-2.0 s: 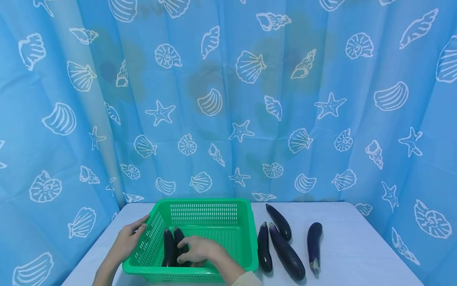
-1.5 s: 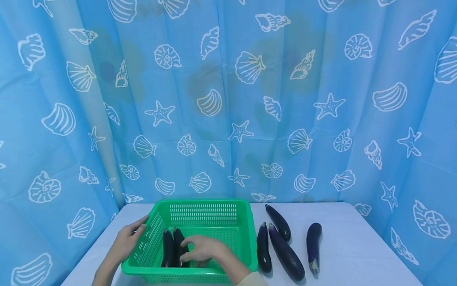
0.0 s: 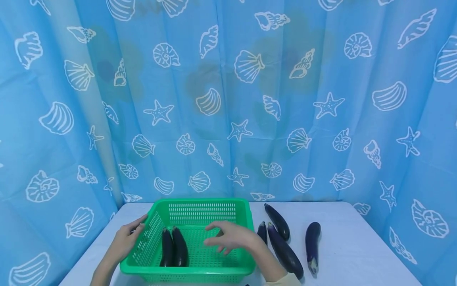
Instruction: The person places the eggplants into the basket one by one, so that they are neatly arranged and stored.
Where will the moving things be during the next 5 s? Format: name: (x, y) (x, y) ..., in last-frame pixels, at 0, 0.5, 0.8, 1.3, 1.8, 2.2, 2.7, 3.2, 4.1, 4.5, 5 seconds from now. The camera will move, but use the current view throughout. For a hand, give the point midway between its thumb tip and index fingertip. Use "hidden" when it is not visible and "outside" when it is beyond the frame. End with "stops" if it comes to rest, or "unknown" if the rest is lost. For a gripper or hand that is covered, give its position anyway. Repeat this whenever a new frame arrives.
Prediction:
right hand: (209, 233) (219, 227) (228, 225) (247, 220) (265, 224) (280, 223) (291, 223) (304, 228) (312, 235) (312, 235) (313, 240)

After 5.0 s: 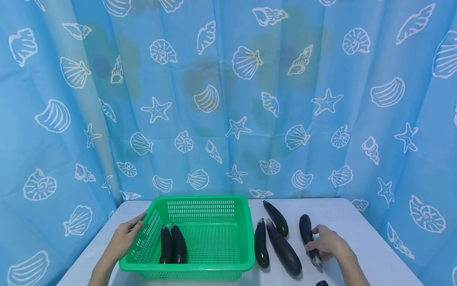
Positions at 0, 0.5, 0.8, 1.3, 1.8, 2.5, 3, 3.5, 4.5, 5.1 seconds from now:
slender dark purple eggplant: (308, 240) (308, 239) (308, 239) (308, 239) (308, 240) (307, 237) (306, 234) (304, 230) (293, 232) (284, 231)
right hand: (311, 237) (311, 240) (311, 239) (311, 239) (311, 239) (312, 237) (311, 234) (309, 230) (297, 230) (290, 230)

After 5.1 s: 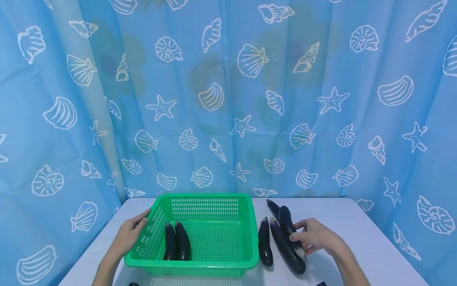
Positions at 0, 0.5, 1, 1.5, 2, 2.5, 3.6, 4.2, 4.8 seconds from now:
slender dark purple eggplant: (289, 230) (286, 227) (276, 227) (266, 222) (256, 220) (244, 219) (225, 224) (205, 230) (193, 233)
right hand: (294, 230) (290, 226) (281, 226) (271, 222) (261, 220) (249, 219) (229, 224) (211, 229) (199, 234)

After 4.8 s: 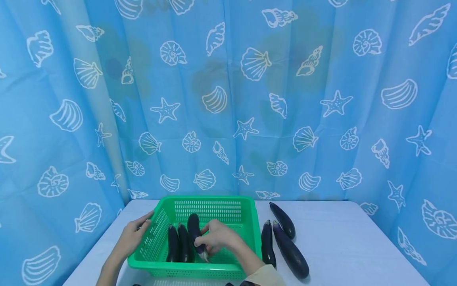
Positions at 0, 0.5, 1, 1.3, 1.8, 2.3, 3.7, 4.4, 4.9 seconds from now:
right hand: (202, 236) (202, 235) (203, 238) (202, 240) (204, 241) (204, 239) (201, 231) (216, 225) (233, 217)

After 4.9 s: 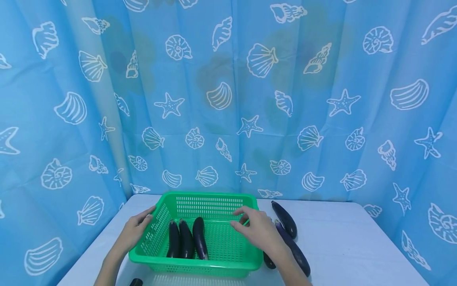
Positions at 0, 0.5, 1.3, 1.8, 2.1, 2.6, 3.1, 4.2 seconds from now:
right hand: (235, 215) (257, 209) (280, 217) (298, 220) (303, 221) (302, 222) (298, 227) (290, 243)

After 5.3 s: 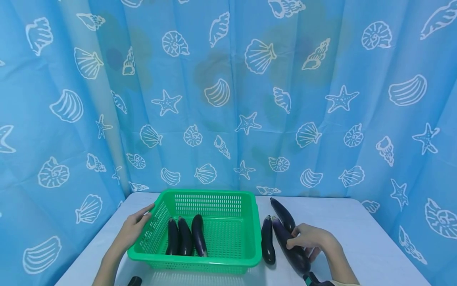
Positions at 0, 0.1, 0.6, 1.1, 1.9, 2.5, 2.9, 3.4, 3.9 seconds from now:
large thick dark purple eggplant: (291, 248) (291, 246) (292, 238) (290, 229) (284, 223) (277, 223) (271, 223) (267, 223) (262, 222)
right hand: (291, 238) (291, 238) (293, 231) (292, 222) (286, 215) (279, 214) (273, 214) (269, 214) (264, 213)

